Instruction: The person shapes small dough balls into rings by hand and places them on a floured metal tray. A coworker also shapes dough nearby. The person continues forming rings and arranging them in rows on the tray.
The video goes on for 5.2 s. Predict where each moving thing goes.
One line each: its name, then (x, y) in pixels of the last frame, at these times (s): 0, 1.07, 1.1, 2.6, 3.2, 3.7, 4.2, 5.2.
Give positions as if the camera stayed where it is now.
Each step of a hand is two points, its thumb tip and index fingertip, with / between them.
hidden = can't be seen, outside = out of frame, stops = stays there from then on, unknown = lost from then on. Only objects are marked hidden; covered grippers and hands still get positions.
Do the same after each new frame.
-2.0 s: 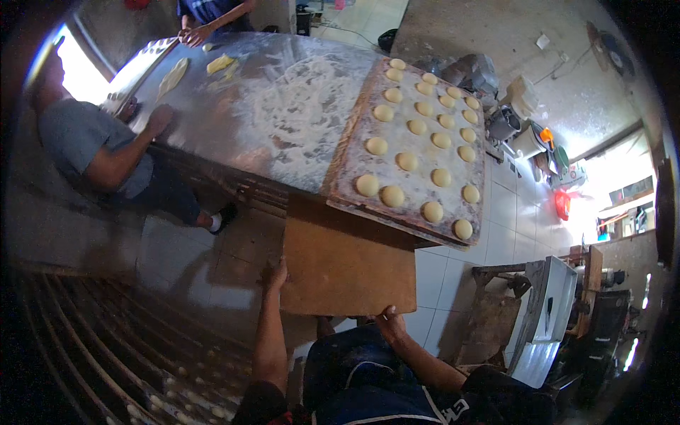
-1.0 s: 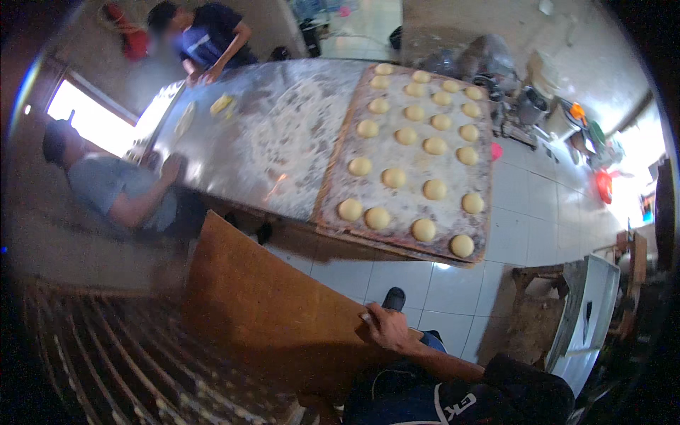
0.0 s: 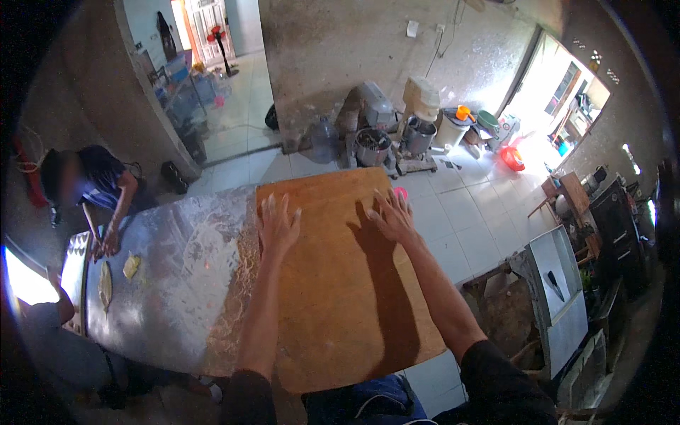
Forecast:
brown wooden board: (342, 276) (343, 296) (344, 299) (335, 390) hidden hidden hidden hidden
dough ball: (302, 358) (302, 358) (302, 358) (302, 358) (234, 349) (206, 326) stops
dough ball: (329, 356) (329, 356) (329, 356) (329, 356) (280, 348) (234, 317) (237, 323) (319, 354)
left hand: (297, 212)/(284, 194) (285, 324)/(264, 327) (281, 326)/(262, 330) (296, 376)/(289, 372) (240, 352)/(227, 339) (226, 326)/(220, 317) (233, 328)/(227, 312) (304, 344)/(312, 351)
right hand: (371, 211)/(379, 190) (417, 294)/(433, 285) (418, 295)/(433, 286) (353, 381)/(350, 371) (277, 355)/(281, 340) (242, 323)/(246, 312) (234, 332)/(231, 311) (317, 350)/(325, 359)

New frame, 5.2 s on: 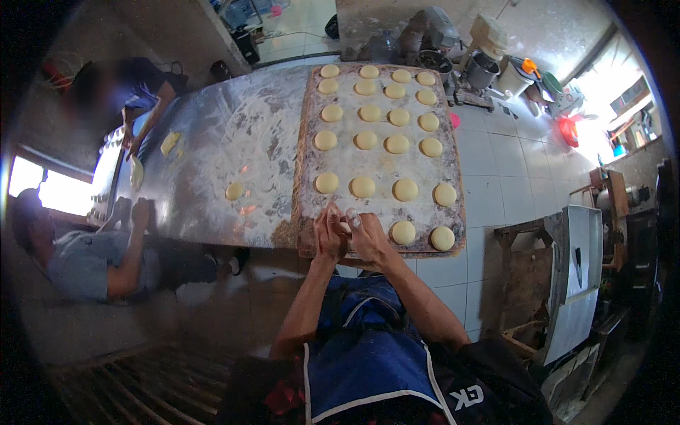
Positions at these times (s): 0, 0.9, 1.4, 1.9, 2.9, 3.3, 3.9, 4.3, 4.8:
dough ball: (345, 224) (328, 241) (323, 229) stops
dough ball: (327, 183) (327, 183) (327, 183) (330, 180) (246, 192) stops
dough ball: (363, 187) (363, 187) (363, 187) (364, 193) (278, 183) (291, 177) (322, 190) (333, 209) (337, 213)
left hand: (332, 208)/(338, 221) (317, 231)/(320, 229) (310, 213)/(305, 208) (333, 184)/(326, 171) (272, 184)/(275, 177) (288, 185)/(281, 163) (306, 177)/(316, 179) (311, 200)/(326, 203) (325, 198)/(334, 199)
right hand: (345, 215)/(350, 232) (327, 237)/(341, 248) (345, 224)/(355, 200) (364, 198)/(367, 185) (281, 188)/(290, 166) (301, 153)/(295, 153) (316, 171)/(327, 193) (336, 193)/(339, 202) (339, 203)/(346, 214)

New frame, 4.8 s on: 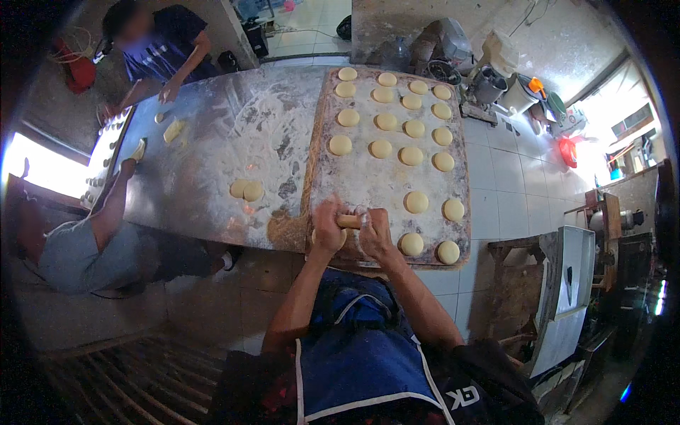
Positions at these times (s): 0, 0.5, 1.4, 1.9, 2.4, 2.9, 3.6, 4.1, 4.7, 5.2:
dough ball: (350, 221) (340, 187) (334, 192) stops
dough ball: (416, 202) (416, 202) (310, 167) (266, 165) (274, 169) (293, 191) (336, 248) (359, 265) (363, 262) (375, 240)
left hand: (338, 204)/(346, 206) (310, 175)/(316, 182) (246, 189)/(245, 187) (261, 168)/(264, 164) (274, 174)/(273, 169) (274, 184)/(279, 174) (338, 234)/(335, 228) (354, 241)/(355, 228) (356, 244)/(353, 227) (371, 231)/(367, 220)
right hand: (353, 211)/(358, 222) (338, 194)/(346, 190) (313, 178)/(319, 167) (270, 171)/(280, 162) (276, 176)/(294, 156) (303, 172)/(302, 193) (337, 239)/(339, 253) (365, 258)/(361, 256) (368, 256)/(369, 264) (410, 247)/(418, 234)

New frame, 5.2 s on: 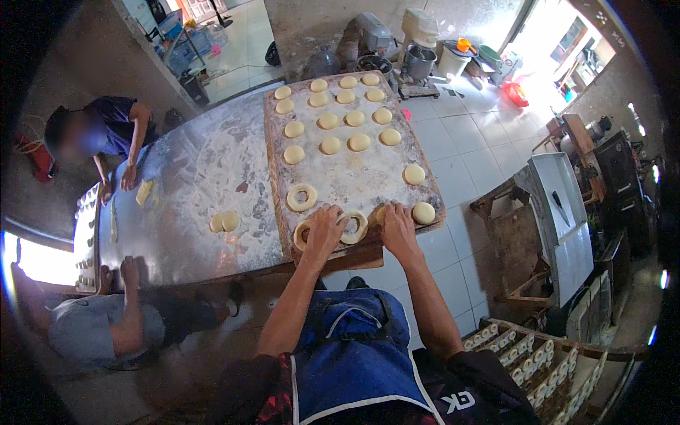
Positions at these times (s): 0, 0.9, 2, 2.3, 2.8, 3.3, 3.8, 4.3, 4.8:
dough ball: (384, 216) (248, 222) (279, 197) (301, 203) (323, 201) (339, 192) stops
dough ball: (423, 212) (423, 212) (423, 212) (423, 212) (423, 212) (423, 212) (422, 214) (367, 207) (247, 205)
left hand: (346, 220)/(339, 212) (239, 236)/(235, 230) (257, 194)/(269, 200) (281, 193)/(296, 194) (317, 188)/(315, 202) (321, 185)/(317, 186) (336, 189)/(330, 177) (213, 229)/(210, 226) (224, 221)/(223, 218)
right hand: (387, 222)/(389, 207) (257, 227)/(261, 216) (282, 183)/(287, 201) (302, 191)/(312, 205) (328, 191)/(334, 207) (337, 191)/(341, 188) (421, 218)/(428, 206) (369, 216)/(373, 203) (253, 203)/(255, 191)

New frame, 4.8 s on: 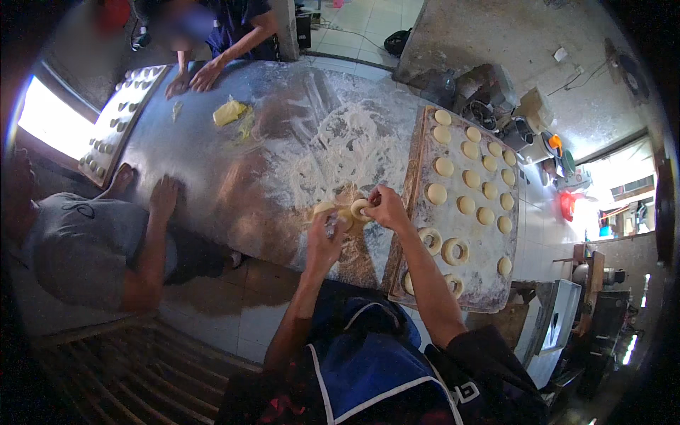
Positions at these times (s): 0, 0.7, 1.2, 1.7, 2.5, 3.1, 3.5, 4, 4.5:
dough ball: (361, 208) (398, 225) (429, 247) (462, 272) (480, 291) stops
dough ball: (505, 266) (505, 266) (505, 266) (505, 266) (505, 266) (499, 266) (381, 229) (375, 221) (427, 237)
left hand: (341, 220)/(338, 213) (391, 235)/(396, 212) (418, 219)/(419, 230) (447, 249)/(449, 254) (467, 271)/(467, 263) (464, 268)/(464, 256) (327, 224)/(324, 219) (370, 227)/(368, 218) (417, 243)/(415, 223)
right hand: (365, 209)/(373, 198) (421, 210)/(405, 216) (432, 232)/(423, 245) (466, 265)/(458, 270) (476, 295)/(477, 294) (497, 272)/(502, 264) (380, 235)/(384, 223) (376, 230)/(384, 219) (438, 222)/(427, 213)

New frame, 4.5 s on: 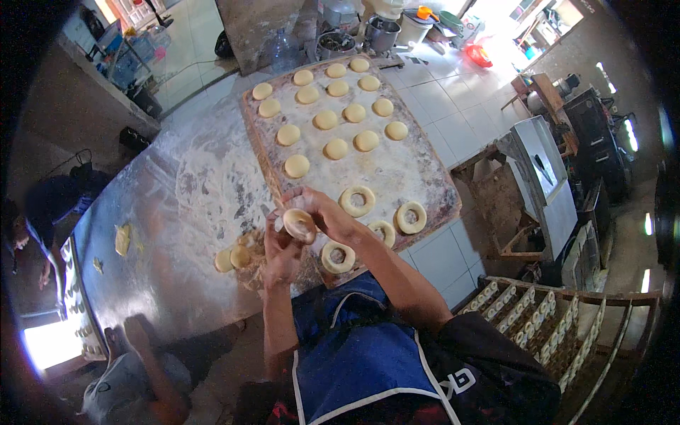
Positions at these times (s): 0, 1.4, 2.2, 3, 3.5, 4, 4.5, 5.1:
dough ball: (299, 224) (389, 196) (392, 184) stops
dough ball: (396, 131) (396, 131) (396, 131) (239, 232) (250, 233) (292, 228) (365, 207) (422, 207)
left hand: (298, 234)/(284, 217) (374, 191)/(367, 185) (384, 180)/(376, 170) (241, 273)/(235, 269) (252, 239)/(248, 231) (297, 244)/(279, 220) (339, 195)/(350, 202) (413, 193)/(403, 195)
right hand: (300, 200)/(290, 198) (391, 189)/(393, 197) (404, 142)/(404, 124) (242, 232)/(236, 216) (258, 238)/(258, 213) (300, 198)/(290, 204) (376, 179)/(363, 196) (424, 196)/(420, 200)

